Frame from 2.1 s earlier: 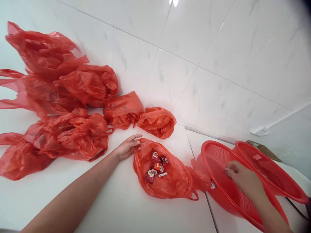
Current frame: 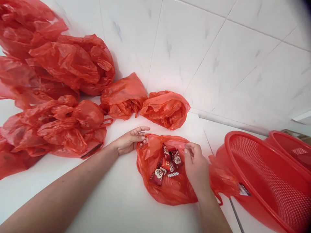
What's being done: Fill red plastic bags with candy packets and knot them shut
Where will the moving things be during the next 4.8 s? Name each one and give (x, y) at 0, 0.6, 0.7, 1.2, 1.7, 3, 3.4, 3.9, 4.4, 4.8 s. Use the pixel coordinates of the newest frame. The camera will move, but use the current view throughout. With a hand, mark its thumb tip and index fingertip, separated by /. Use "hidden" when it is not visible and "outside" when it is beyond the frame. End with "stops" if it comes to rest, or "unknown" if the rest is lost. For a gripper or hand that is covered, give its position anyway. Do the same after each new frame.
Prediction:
red plastic bag with candy packets: (165, 172) (166, 171) (166, 172) (165, 171) (165, 170) (174, 172) stops
small orange candy packet: (167, 165) (167, 165) (167, 164) (167, 158) (168, 151) (163, 158) (164, 156) (163, 156) stops
left hand: (146, 139)/(150, 129) (144, 136)/(146, 126) (145, 136)/(147, 126) (145, 137)/(148, 127) (145, 134)/(145, 130) (163, 159)/(167, 149) (160, 157)/(167, 151) (159, 155)/(164, 153) (157, 152)/(161, 154) (161, 156)/(164, 152)
right hand: (187, 150)/(185, 144) (177, 155)/(171, 150) (172, 158)/(170, 156) (169, 162)/(164, 160) (170, 159)/(167, 154) (169, 159)/(165, 160) (177, 153)/(171, 152) (183, 151)/(178, 147) (184, 151)/(180, 146) (171, 157)/(167, 149)

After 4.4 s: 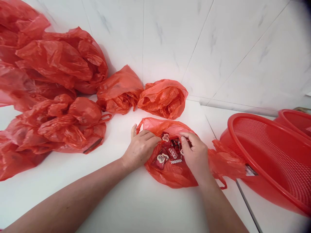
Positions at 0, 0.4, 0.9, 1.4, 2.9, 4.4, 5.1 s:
left hand: (155, 141)/(160, 143) (159, 144)/(163, 141) (161, 146)/(165, 139) (161, 146)/(165, 143) (157, 145)/(163, 137) stops
right hand: (184, 138)/(179, 133) (170, 144)/(166, 138) (168, 147)/(166, 148) (168, 146)/(165, 146) (170, 144)/(169, 148) (169, 145)/(165, 147) (169, 143)/(166, 148)

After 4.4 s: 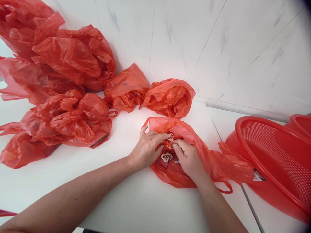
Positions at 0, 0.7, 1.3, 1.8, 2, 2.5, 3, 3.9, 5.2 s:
right hand: (174, 144)/(170, 146) (175, 143)/(171, 147) (172, 145)/(169, 149) (175, 143)/(170, 145) (174, 144)/(169, 145) (171, 147)/(168, 146) (170, 150)/(166, 147) (171, 147)/(170, 151) (183, 139)/(180, 136)

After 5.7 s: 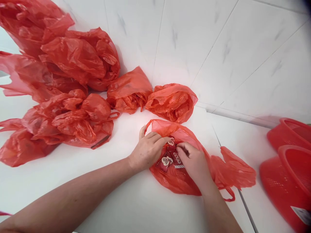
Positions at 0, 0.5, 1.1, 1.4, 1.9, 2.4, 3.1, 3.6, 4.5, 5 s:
dark red candy packet with heart label: (171, 142) (171, 142) (171, 142) (171, 142) (171, 144) (177, 142) (183, 138) (168, 140) stops
small black and red candy packet: hidden hidden hidden hidden hidden (177, 149) (177, 149) (180, 147) (185, 143) hidden
left hand: (160, 144)/(169, 140) (158, 142)/(166, 136) (154, 142)/(165, 133) (154, 142)/(164, 133) (156, 142)/(167, 136) (161, 143)/(171, 138) stops
right hand: (179, 148)/(176, 147) (172, 151)/(170, 142) (171, 153)/(171, 142) (171, 152)/(170, 142) (175, 147)/(172, 142) (186, 142)/(183, 148) (188, 142)/(188, 136) (181, 144)/(181, 138) (186, 144)/(186, 137) (172, 153)/(176, 154)

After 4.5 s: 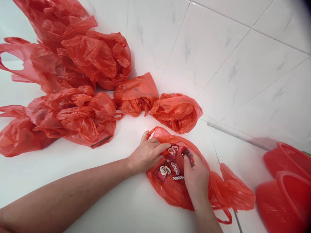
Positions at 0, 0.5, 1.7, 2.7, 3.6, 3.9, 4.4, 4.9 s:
dark red candy packet with heart label: (163, 172) (163, 172) (163, 172) (163, 176) (179, 159) (184, 158) (188, 159) (171, 166)
right hand: (187, 156)/(187, 148) (172, 164)/(175, 165) (181, 157)/(177, 158) (165, 176)/(159, 170) (177, 160)/(178, 160) (183, 159)/(184, 159) (187, 161)/(188, 160) (189, 157)/(187, 152)

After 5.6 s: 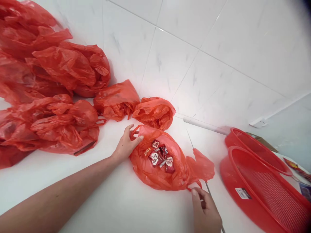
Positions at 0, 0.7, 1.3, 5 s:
red plastic bag with candy packets: (160, 162) (177, 153) (173, 183) hidden
empty red plastic bag: (202, 166) (202, 166) (202, 166) (189, 167)
left hand: (142, 136)/(134, 125) (163, 102)/(159, 98) (196, 127)/(209, 116) (116, 178)/(130, 153)
right hand: (195, 188)/(195, 190) (234, 137)/(230, 139) (178, 138)/(178, 151) (197, 165)/(193, 161)

